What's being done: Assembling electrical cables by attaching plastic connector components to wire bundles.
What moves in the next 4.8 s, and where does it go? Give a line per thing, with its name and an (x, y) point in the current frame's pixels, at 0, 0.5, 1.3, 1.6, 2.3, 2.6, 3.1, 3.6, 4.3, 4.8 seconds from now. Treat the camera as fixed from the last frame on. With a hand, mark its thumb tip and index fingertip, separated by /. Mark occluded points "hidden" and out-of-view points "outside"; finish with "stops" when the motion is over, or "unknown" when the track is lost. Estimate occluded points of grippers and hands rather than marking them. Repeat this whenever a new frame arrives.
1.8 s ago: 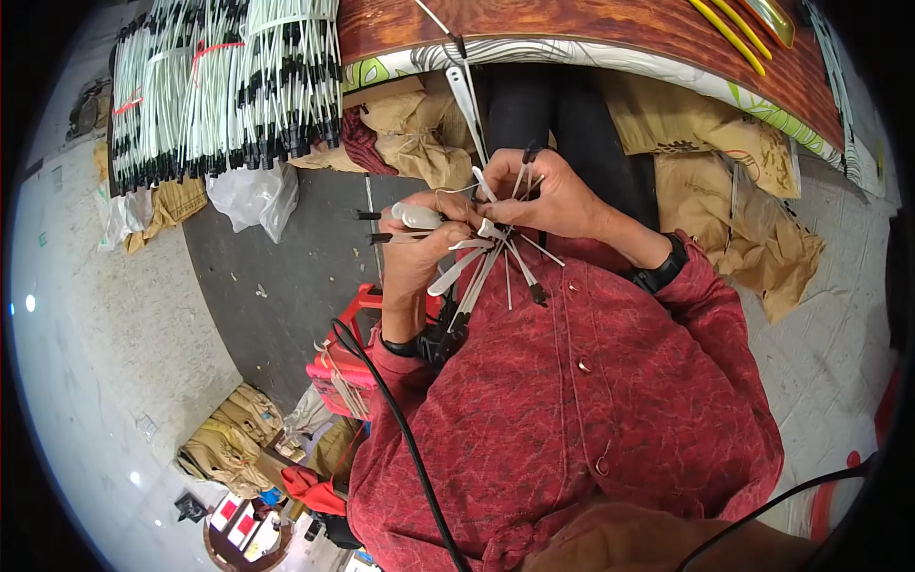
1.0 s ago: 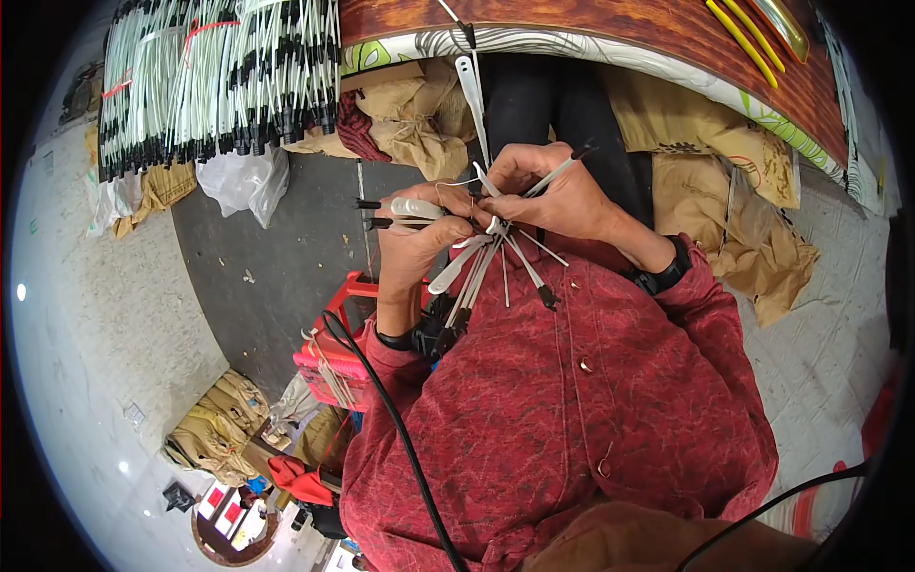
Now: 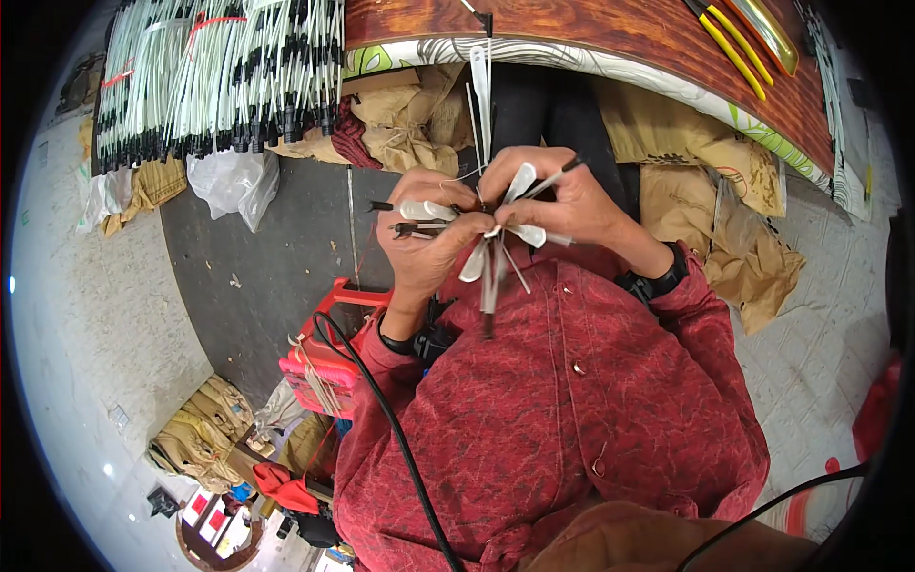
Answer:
bunch of white ribs with black connectors: (488, 229) (520, 220) (511, 203) (511, 181) (518, 211) (521, 238) (517, 229) (508, 220) (506, 192) (504, 200)
left hand: (491, 217)/(467, 203) (516, 210)/(483, 189) (506, 203)/(489, 178) (503, 182)/(493, 171) (499, 221)/(490, 200) (503, 235)/(501, 219) (504, 227)/(502, 207) (489, 201)/(481, 184) (489, 190)/(482, 175) (484, 191)/(475, 176)
right hand: (497, 222)/(494, 203) (543, 195)/(518, 194) (515, 186)/(505, 185) (521, 160)/(513, 165) (516, 191)/(513, 192) (530, 222)/(521, 215) (526, 227)/(523, 211) (516, 197)/(510, 180) (513, 167)/(512, 157) (515, 180)/(517, 166)

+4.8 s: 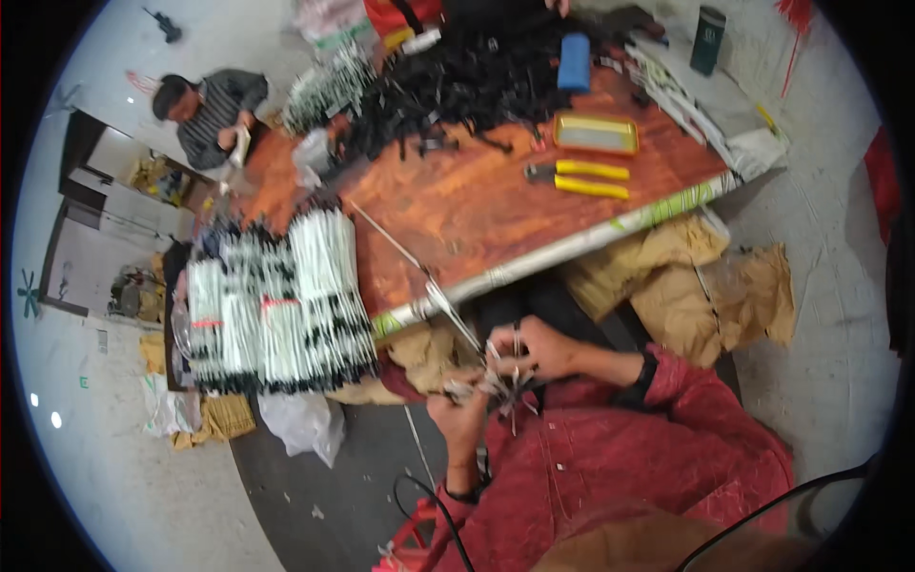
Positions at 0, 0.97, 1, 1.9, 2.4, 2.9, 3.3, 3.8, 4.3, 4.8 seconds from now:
bunch of white ribs with black connectors: (497, 383) (511, 408) (511, 407) (514, 377) (533, 417) (506, 394) (506, 395) (506, 404) (500, 408) (505, 435)
left hand: (484, 383)/(475, 375) (505, 417)/(490, 400) (505, 417)/(491, 400) (498, 415)/(495, 367) (468, 480)/(512, 417) (512, 410)/(494, 375) (499, 396)/(485, 375) (515, 399)/(503, 383) (502, 407)/(492, 396) (507, 440)/(501, 424)
right hand: (496, 368)/(496, 358) (516, 408)/(507, 400) (516, 408)/(507, 400) (518, 374)/(519, 366) (551, 414)/(547, 398) (510, 390)/(509, 380) (500, 386)/(503, 383) (508, 381)/(520, 376) (511, 406)/(508, 375) (488, 314)/(474, 312)

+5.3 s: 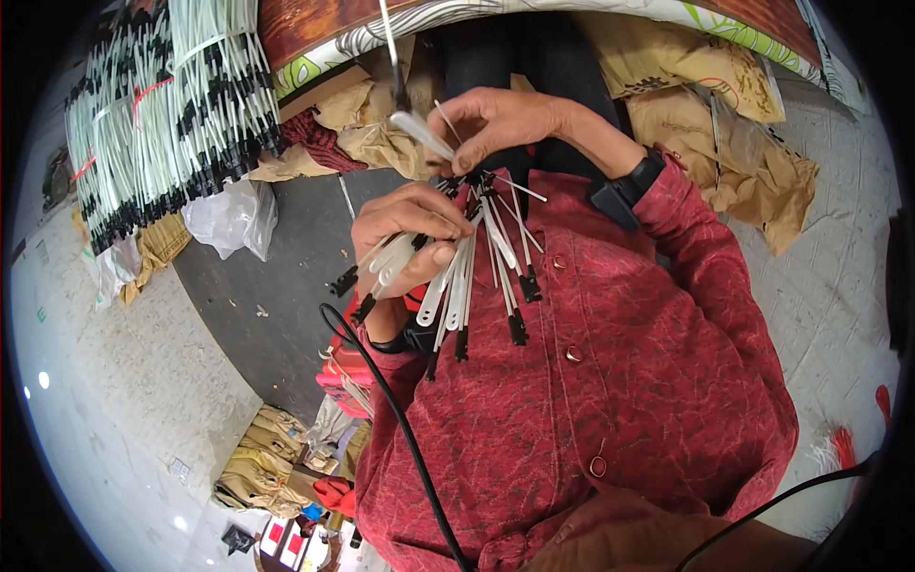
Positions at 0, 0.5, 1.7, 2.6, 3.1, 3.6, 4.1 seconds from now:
bunch of white ribs with black connectors: (457, 250) (441, 219) (455, 206) (453, 205) (453, 212) (448, 202) (458, 196)
left hand: (457, 253)/(450, 233) (427, 204)/(426, 201) (439, 186)/(439, 189) (445, 199)/(438, 187) (457, 219)/(437, 196) (452, 198)/(434, 182) (461, 192)/(442, 175)
right hand: (450, 166)/(436, 161) (442, 174)/(431, 168) (446, 166)/(445, 155) (463, 175)/(464, 158) (467, 180)/(476, 167) (460, 169)/(473, 162) (476, 171)/(467, 157)

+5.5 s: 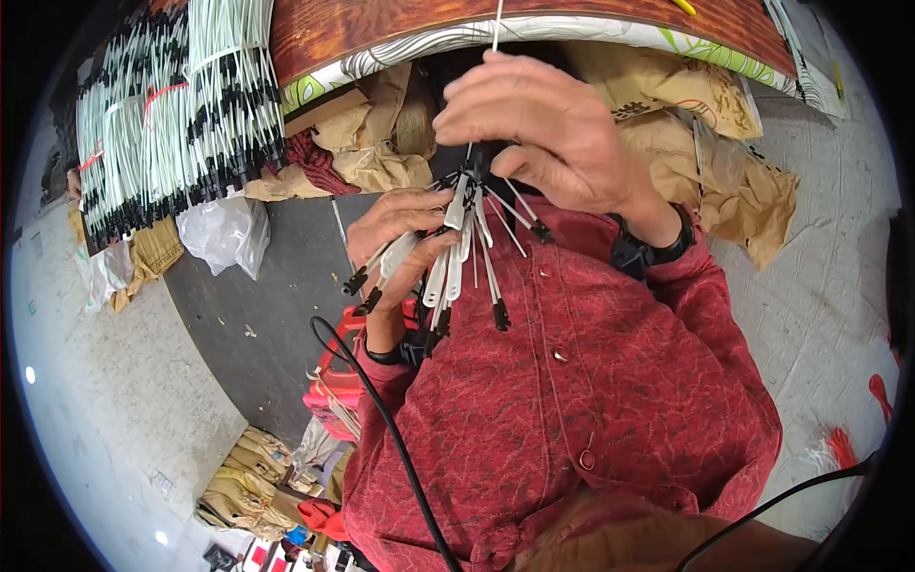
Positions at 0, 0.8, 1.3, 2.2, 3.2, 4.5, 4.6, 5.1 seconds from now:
bunch of white ribs with black connectors: (448, 246) (477, 226) (493, 262) (487, 217) (487, 193) (486, 181) (487, 181) (475, 170)
left hand: (456, 236)/(443, 214) (481, 227)/(463, 204) (502, 267)/(481, 237) (489, 222)/(469, 194) (469, 190)/(461, 176) (480, 184)/(476, 168) (483, 184)/(476, 169) (471, 180)/(460, 162)
right hand: (474, 172)/(465, 136) (491, 202)/(465, 180) (522, 263)/(509, 239) (499, 210)/(495, 192) (498, 187)/(486, 166) (499, 181)/(498, 162) (499, 181)/(497, 160) (486, 175)/(477, 155)

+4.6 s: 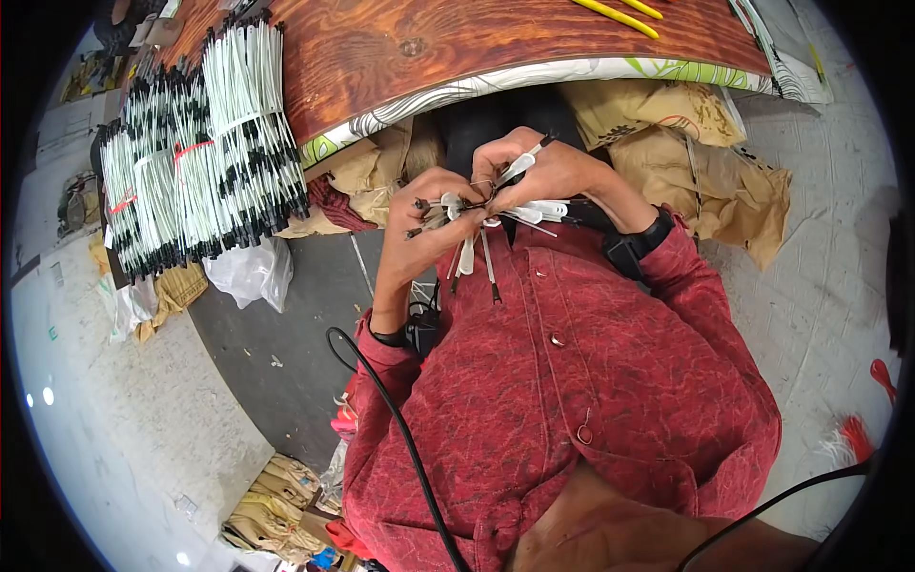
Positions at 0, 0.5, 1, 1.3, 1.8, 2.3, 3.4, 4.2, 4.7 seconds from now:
bunch of white ribs with black connectors: (483, 214) (472, 206) (511, 184) (534, 175) (535, 171) (499, 197) (470, 244) (467, 232) (470, 230)
black round notched plastic hub: hidden hidden outside outside outside (482, 148) (421, 208) (448, 208) (455, 207)
left hand: (480, 217)/(473, 205) (469, 215)/(459, 199) (462, 224)/(489, 147) outside outside (471, 173)/(468, 152) (456, 222)/(439, 213) (438, 208)/(446, 182) (445, 211)/(454, 189)
right hand: (494, 213)/(491, 195) (483, 209)/(473, 191) (516, 191)/(505, 177) (534, 179)/(533, 165) (542, 176)/(540, 160) (503, 198)/(502, 181) (474, 240)/(465, 222) (480, 224)/(472, 212) (476, 223)/(477, 209)

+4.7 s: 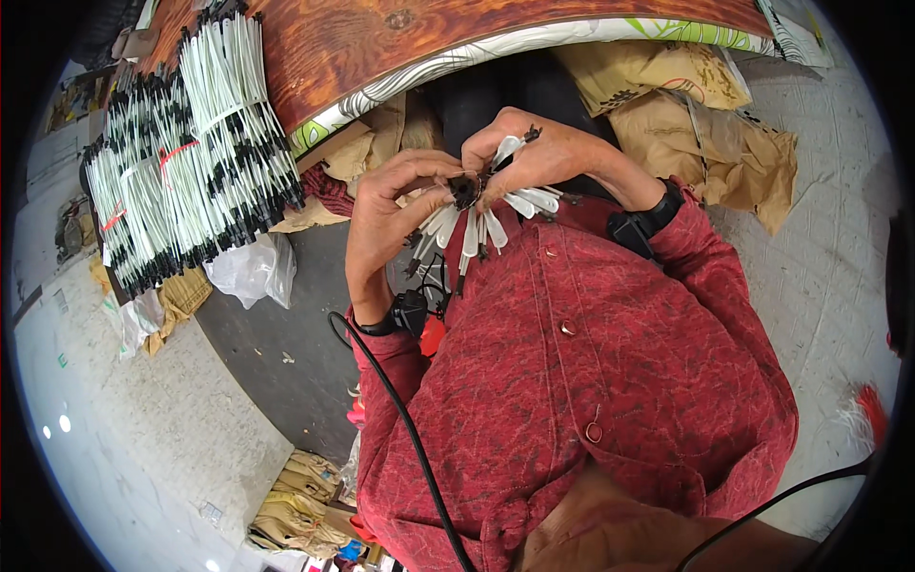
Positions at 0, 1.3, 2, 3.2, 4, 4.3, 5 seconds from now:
left hand: (451, 193)/(459, 169) (449, 198)/(450, 173) (449, 199)/(448, 179) (443, 198)/(449, 175) (442, 204)/(443, 188) (440, 211)/(448, 191) (464, 217)/(455, 175)

